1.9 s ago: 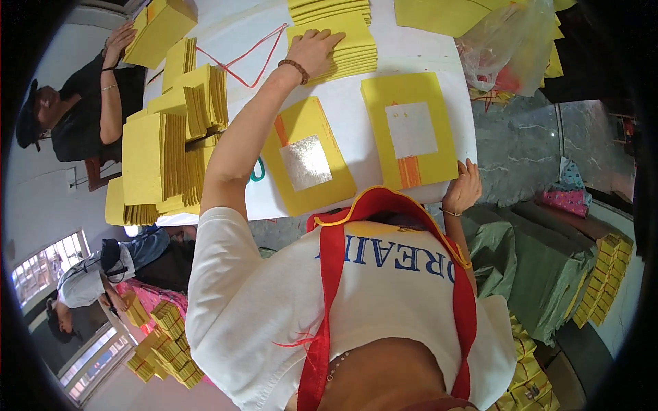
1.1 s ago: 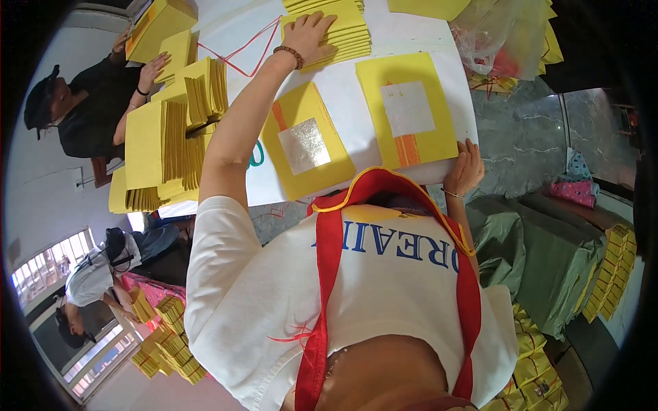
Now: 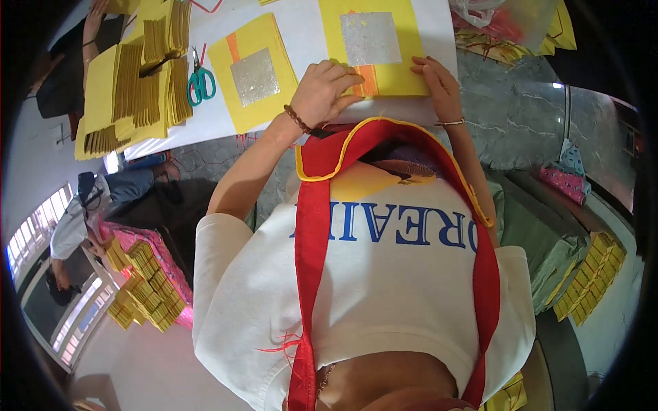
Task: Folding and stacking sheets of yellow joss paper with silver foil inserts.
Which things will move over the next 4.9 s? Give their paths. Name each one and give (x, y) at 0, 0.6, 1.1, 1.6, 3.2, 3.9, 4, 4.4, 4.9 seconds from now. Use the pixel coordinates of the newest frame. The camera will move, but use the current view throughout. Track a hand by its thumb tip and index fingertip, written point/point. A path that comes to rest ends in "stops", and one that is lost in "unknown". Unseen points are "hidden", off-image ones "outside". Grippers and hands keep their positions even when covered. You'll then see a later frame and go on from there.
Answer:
yellow joss paper sheets with silver foil: (371, 39) (371, 39) (374, 39) (375, 50) (374, 41) (376, 40) (373, 38) (372, 33) (377, 1)
left hand: (358, 95)/(359, 78) (351, 79)/(349, 77) (351, 77)/(352, 64) (329, 77)/(354, 61) (383, 53)/(377, 22) (388, 73)/(391, 40) (385, 75)/(391, 44) (375, 83)/(386, 50) (360, 17)/(377, 3)
right hand: (426, 67)/(415, 66) (435, 61)/(412, 62) (414, 66)/(414, 59) (413, 93)/(424, 56) (401, 48)/(410, 36) (384, 81)/(399, 48) (383, 84)/(398, 51) (385, 86)/(398, 51) (438, 66)/(436, 57)

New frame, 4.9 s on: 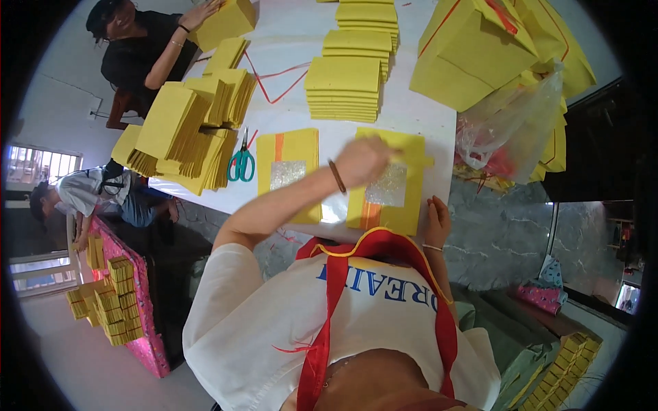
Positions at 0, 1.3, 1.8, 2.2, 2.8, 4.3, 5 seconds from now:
yellow joss paper sheets with silver foil: (399, 154) (349, 81) (349, 75) (340, 75) stops
left hand: (383, 162)/(399, 153) (352, 105)/(348, 86) (351, 102)/(349, 77) (367, 200)/(376, 185) (364, 225)/(374, 211) (365, 203)/(370, 195) (341, 213)/(360, 206)
right hand: (432, 206)/(433, 197) (423, 211)/(424, 205) (423, 207)/(424, 200) (418, 205)/(425, 193) (416, 195)/(409, 190) (412, 201)/(412, 191) (404, 232)/(402, 216)

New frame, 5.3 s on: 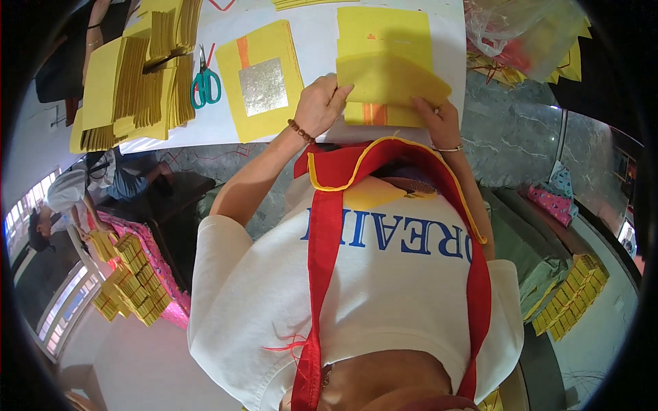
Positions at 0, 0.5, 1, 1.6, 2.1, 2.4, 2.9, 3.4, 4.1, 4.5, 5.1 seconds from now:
yellow joss paper sheets with silver foil: (391, 74) (387, 72) (387, 70) (386, 73) (387, 72) (385, 71) (385, 69) (386, 70) (371, 6) outside outside
left hand: (348, 88)/(339, 91) (349, 78)/(340, 86) (351, 58)/(343, 37) (400, 92)/(405, 65) (394, 88)/(402, 68) (389, 100)/(397, 72) (387, 105)/(396, 71) (383, 109)/(391, 76) (330, 20)/outside outside outside
right hand: (413, 103)/(414, 91) (413, 89)/(436, 66) (412, 85)/(421, 68) (417, 90)/(424, 74) (389, 114)/(405, 84) (388, 115)/(402, 83) (401, 82)/(416, 53) (398, 87)/(413, 57) (449, 78)/(443, 68) (449, 81)/(442, 72) (444, 83)/(440, 72)

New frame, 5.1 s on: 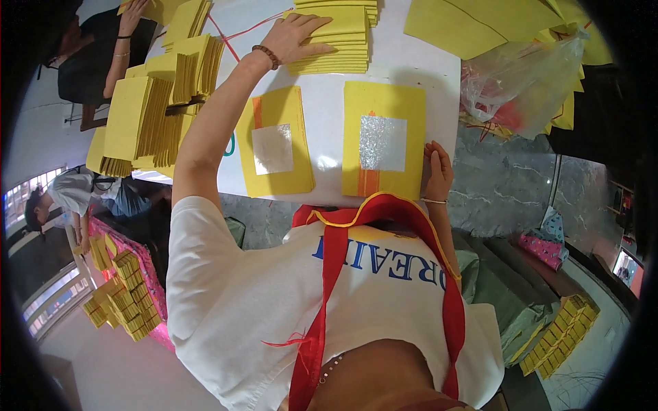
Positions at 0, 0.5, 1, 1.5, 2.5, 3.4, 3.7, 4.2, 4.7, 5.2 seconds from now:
yellow joss paper sheets with silver foil: (331, 21) (334, 20) (330, 24) (329, 28) (325, 29) (325, 28) (325, 24) (331, 16) (382, 70) (423, 62)
left hand: (326, 45)/(327, 19) (329, 43)/(340, 17) (332, 51)/(344, 19) (337, 52)/(360, 24) (334, 61)/(347, 47) (329, 56)/(350, 43) (327, 59)/(347, 47) (330, 32)/(333, 20) (354, 75)/(382, 60) (399, 113)/(419, 101)

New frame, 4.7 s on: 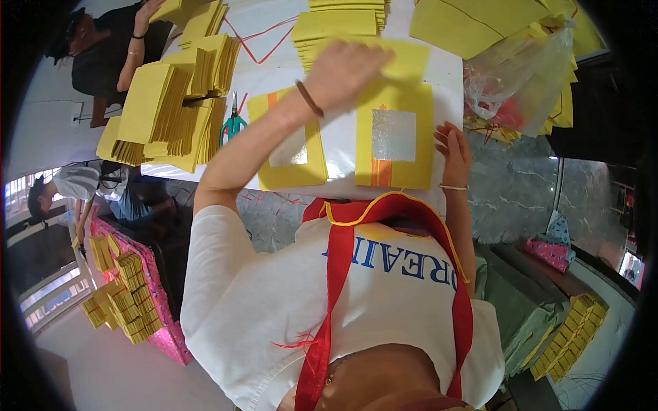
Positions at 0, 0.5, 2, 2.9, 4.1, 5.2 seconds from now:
yellow joss paper sheets with silver foil: (389, 62) (425, 58) (430, 58) (430, 58) (428, 58) (435, 73)
stack of folded yellow joss paper: (331, 36) (331, 36) (341, 42) (343, 50) outside outside
left hand: (364, 67)/(389, 52) (406, 103)/(423, 91) (321, 39)/(325, 46) (323, 70)/(312, 37) outside outside
right hand: (453, 135)/(448, 126) (452, 85)/(451, 72) (373, 41)/(369, 44) (364, 69)/(372, 28) (419, 50)/(419, 48) (449, 167)/(469, 161)

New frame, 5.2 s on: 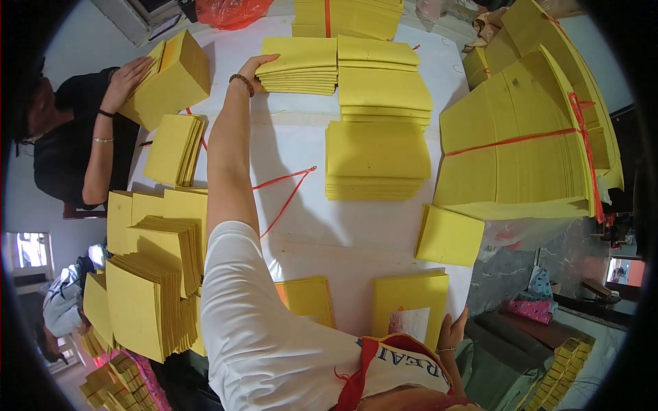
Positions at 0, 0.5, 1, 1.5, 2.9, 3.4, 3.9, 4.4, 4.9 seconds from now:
left hand: (275, 54)/(283, 61) (251, 35)/(276, 46) (233, 41)/(258, 45) (220, 81)/(240, 77) (366, 317)/(358, 294) (364, 315)/(361, 295) (375, 351)/(386, 342) (381, 348)/(379, 343) (376, 343)/(377, 338)
right hand: (449, 316)/(466, 304) (449, 317)/(465, 305) (446, 315)/(463, 304) (451, 310)/(461, 299) (412, 310)/(433, 287) (424, 322)/(438, 298) (415, 330)/(415, 319) (439, 320)/(421, 317) (418, 332)/(422, 315)

